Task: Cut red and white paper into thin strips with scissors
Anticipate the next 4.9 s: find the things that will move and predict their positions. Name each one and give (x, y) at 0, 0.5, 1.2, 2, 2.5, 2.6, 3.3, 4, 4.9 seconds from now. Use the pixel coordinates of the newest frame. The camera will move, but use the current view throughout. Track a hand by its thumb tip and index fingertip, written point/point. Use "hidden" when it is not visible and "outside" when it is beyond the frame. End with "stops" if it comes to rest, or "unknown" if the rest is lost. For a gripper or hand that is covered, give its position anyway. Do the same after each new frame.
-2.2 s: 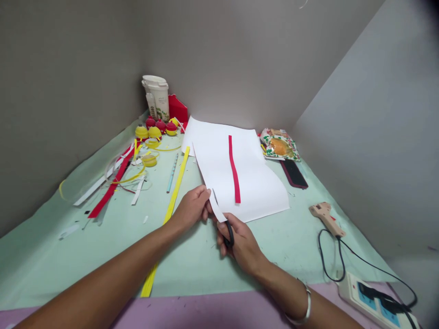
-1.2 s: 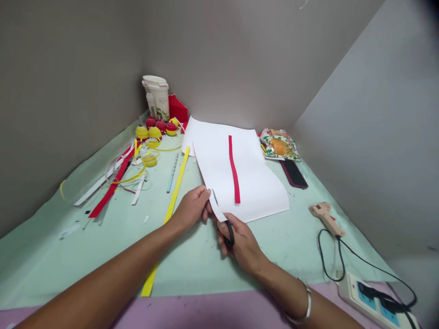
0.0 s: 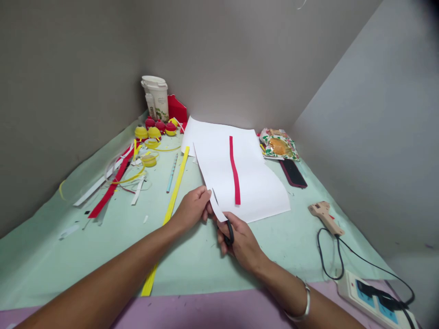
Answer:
black-handled scissors: (228, 226) (228, 228) (229, 229) (228, 229) (229, 229) (229, 229) (229, 231) (227, 235) (230, 232)
left hand: (215, 192)/(211, 206) (212, 188)/(209, 201) (212, 188)/(209, 202) (212, 189)/(209, 203) (210, 187)/(208, 200) (211, 188)/(208, 201) (212, 188)/(208, 202) (209, 188)/(205, 200) (214, 172)/(209, 175)
right hand: (217, 219)/(211, 221) (218, 224)/(211, 223) (217, 226)/(211, 224) (217, 223)/(211, 225) (218, 225)/(215, 228) (219, 227)/(215, 228) (218, 224)/(212, 223) (217, 229)/(211, 225) (219, 227)/(212, 218)

